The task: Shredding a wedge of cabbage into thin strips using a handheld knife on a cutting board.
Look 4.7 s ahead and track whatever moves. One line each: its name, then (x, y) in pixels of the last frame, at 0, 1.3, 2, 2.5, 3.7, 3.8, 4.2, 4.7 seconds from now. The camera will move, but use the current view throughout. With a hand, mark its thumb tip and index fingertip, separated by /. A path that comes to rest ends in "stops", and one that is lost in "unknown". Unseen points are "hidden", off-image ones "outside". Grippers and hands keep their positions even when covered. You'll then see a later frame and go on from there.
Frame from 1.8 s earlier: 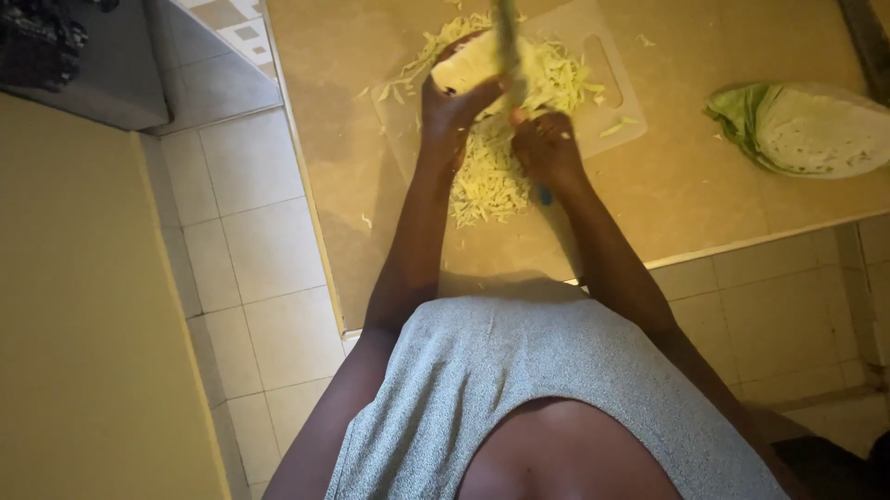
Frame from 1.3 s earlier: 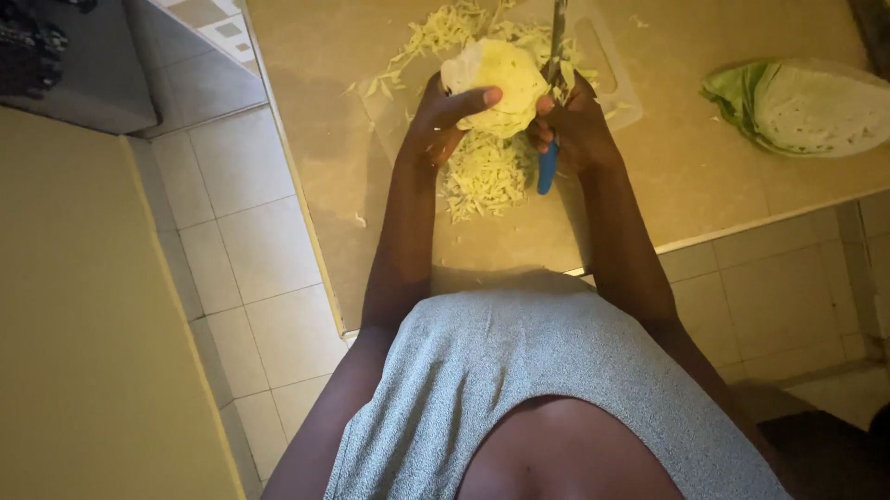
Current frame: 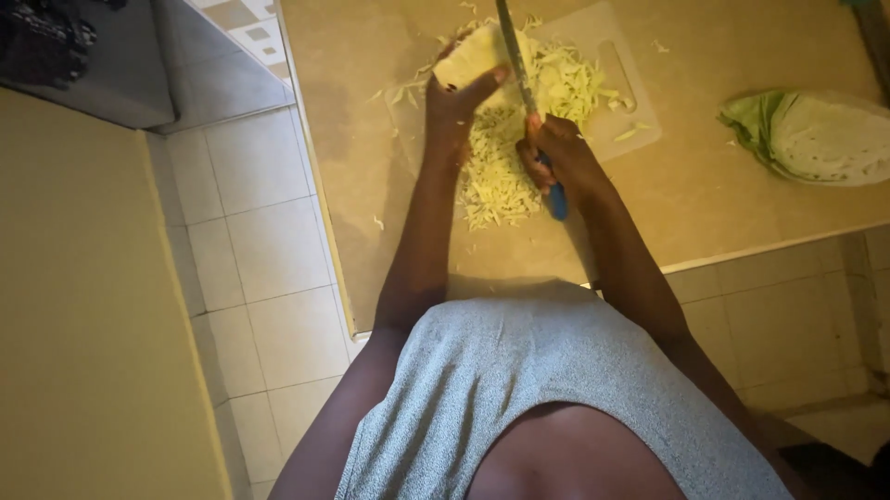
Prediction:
pale peeled cabbage wedge: (473, 60) (520, 84) (500, 72) (533, 92) (501, 71) (502, 75) (524, 71) (532, 97)
blue-handled kitchen knife: (527, 97) (567, 89) (560, 90) (587, 82) (536, 75) (538, 78) (573, 76) (585, 82)
left hand: (505, 75)/(479, 40) (544, 100)/(532, 72) (511, 91)/(500, 51) (545, 112)/(521, 66) (537, 90)/(487, 56) (540, 92)/(486, 58) (533, 94)/(493, 71) (543, 108)/(527, 64)
right hand: (532, 116)/(540, 161) (530, 132)/(553, 118) (561, 99)/(548, 137) (558, 106)/(566, 107) (531, 109)/(533, 133) (534, 106)/(531, 132) (536, 119)/(546, 109) (556, 105)/(564, 107)

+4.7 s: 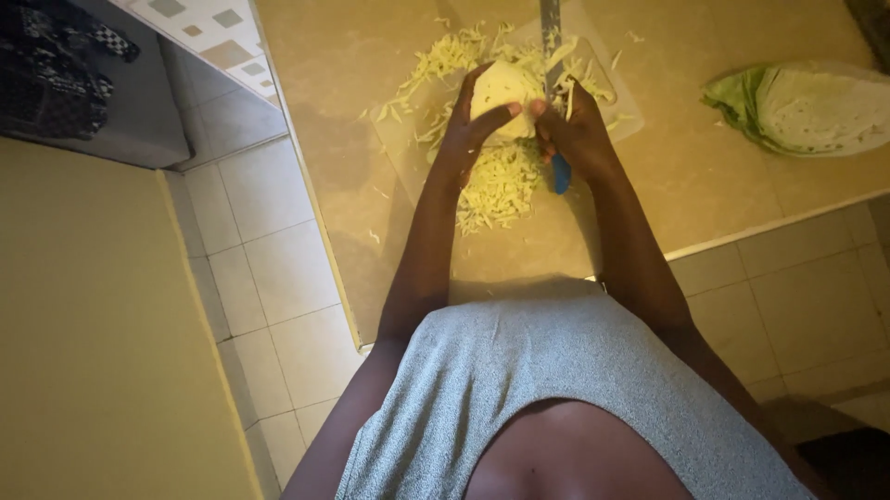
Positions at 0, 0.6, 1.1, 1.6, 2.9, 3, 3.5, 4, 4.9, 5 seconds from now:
pale peeled cabbage wedge: (505, 97) (497, 96) (500, 97) (493, 95) (487, 92) (493, 93) (496, 97) (485, 93) (503, 101) (501, 98)
blue-handled kitchen knife: (553, 76) (533, 73) (540, 83) (526, 83) (515, 84) (538, 83) (530, 84) (512, 80) (539, 86) (535, 86)
right hand: (527, 103)/(538, 103) (531, 93)/(537, 127) (510, 117)/(525, 116) (518, 99)/(530, 133) (513, 89)/(513, 128) (524, 90)/(535, 141) (503, 113)/(531, 157) (526, 96)/(537, 147) (516, 110)/(531, 117) (514, 108)/(528, 116)

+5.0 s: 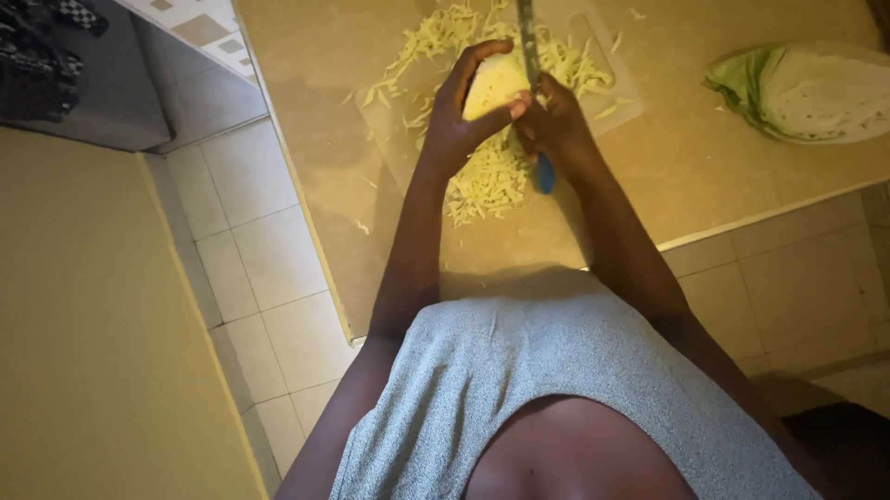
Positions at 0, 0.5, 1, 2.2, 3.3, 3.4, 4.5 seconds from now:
pale peeled cabbage wedge: (496, 86) (478, 68) (489, 93) (474, 67) (468, 71) (481, 68) (487, 100)
blue-handled kitchen knife: (533, 72) (465, 92) (527, 75) (458, 98) (504, 63) (535, 43) (535, 71)
left hand: (520, 105)/(511, 52) (506, 86)/(477, 39) (512, 103)/(505, 59) (501, 79)/(471, 47) (451, 70)/(455, 52) (448, 67)/(465, 42) (457, 65)/(494, 38)
right hand: (510, 96)/(525, 104) (495, 104)/(503, 150) (503, 102)/(528, 107) (492, 118)/(507, 155) (505, 104)/(515, 74) (514, 85)/(529, 51) (501, 103)/(523, 94)

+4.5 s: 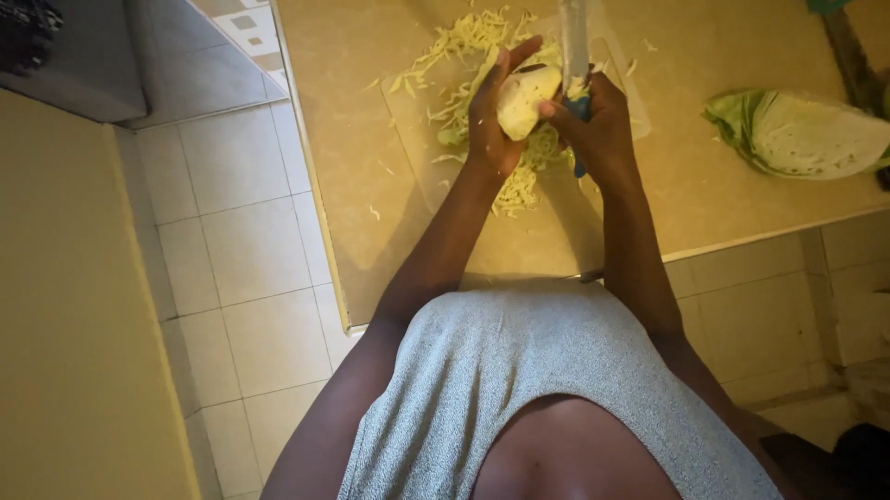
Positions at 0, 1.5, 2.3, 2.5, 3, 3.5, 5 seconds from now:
pale peeled cabbage wedge: (526, 99) (532, 48) (519, 38) (513, 36) (500, 38) (526, 50) (521, 41)
blue-handled kitchen knife: (576, 76) (585, 26) (508, 40) (501, 58) (560, 27) (582, 21) (574, 28)
left hand: (505, 59)/(539, 42) outside/(535, 15) (483, 9)/(503, 21) (474, 1)/(504, 17) outside/(495, 10) outside/(525, 19) outside/(517, 6)
right hand: (541, 102)/(559, 97) (560, 41)/(572, 38) (518, 74)/(517, 90) (515, 76)/(527, 114) (546, 44)/(536, 49) (562, 33)/(555, 31) (566, 37)/(561, 60)

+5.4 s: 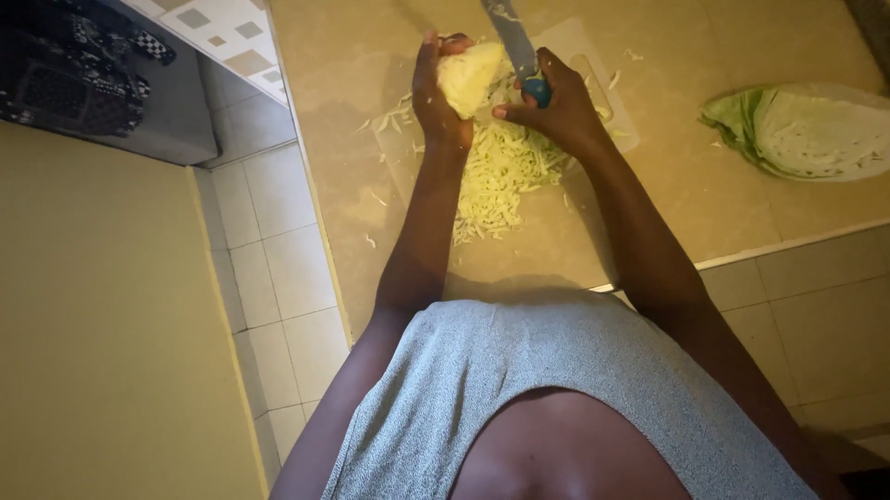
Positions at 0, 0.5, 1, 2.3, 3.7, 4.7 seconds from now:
pale peeled cabbage wedge: (469, 76) (492, 85) (476, 89) (502, 88) (468, 71) (475, 86)
blue-handled kitchen knife: (526, 67) (536, 58) (490, 62) (553, 51) (460, 106) (495, 74)
left hand: (432, 40)/(460, 48) (462, 45)/(492, 57) (446, 47)/(465, 63) (467, 45)/(494, 59) (427, 57)/(449, 53) (448, 45)/(455, 39)
right hand: (495, 108)/(523, 86) (510, 72)/(529, 77) (480, 97)/(484, 91) (525, 69)/(536, 72) (473, 119)/(489, 160) (493, 95)/(491, 121)

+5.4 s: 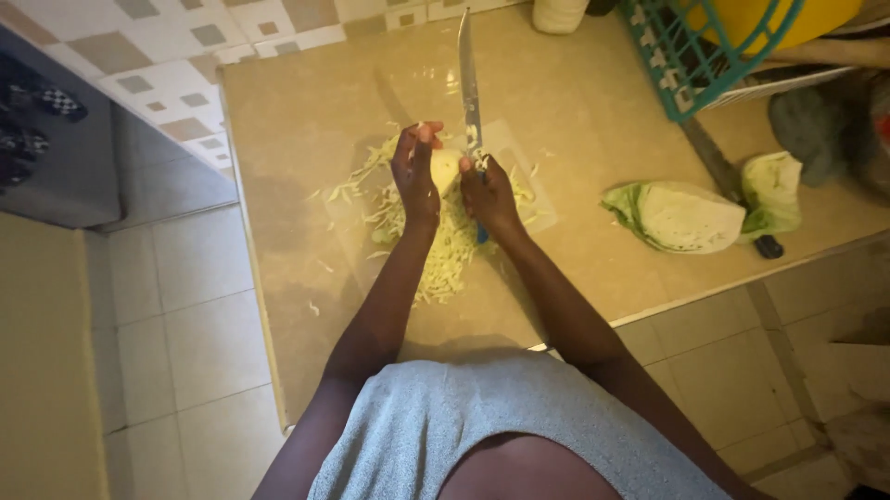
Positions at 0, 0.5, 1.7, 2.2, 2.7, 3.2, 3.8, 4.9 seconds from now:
pale peeled cabbage wedge: (445, 171) (437, 158) (431, 174) (433, 169) (433, 176) (424, 166) (438, 177) (415, 163)
blue-handled kitchen knife: (473, 132) (421, 164) (444, 143) (424, 168) (462, 156) (416, 192) (477, 152) (406, 193)
left hand: (418, 126)/(432, 125) (421, 123)/(426, 145) (393, 129)/(412, 113) (399, 129)/(410, 153) (384, 142)/(426, 130) (380, 134)/(404, 162) (388, 135)/(425, 114) (368, 137)/(390, 167)
right hand: (465, 160)/(460, 175) (424, 191)/(423, 208) (451, 180)/(443, 186) (448, 207)/(450, 223) (462, 166)/(459, 186) (415, 209)/(421, 234) (458, 163)/(466, 174) (415, 206)/(431, 253)

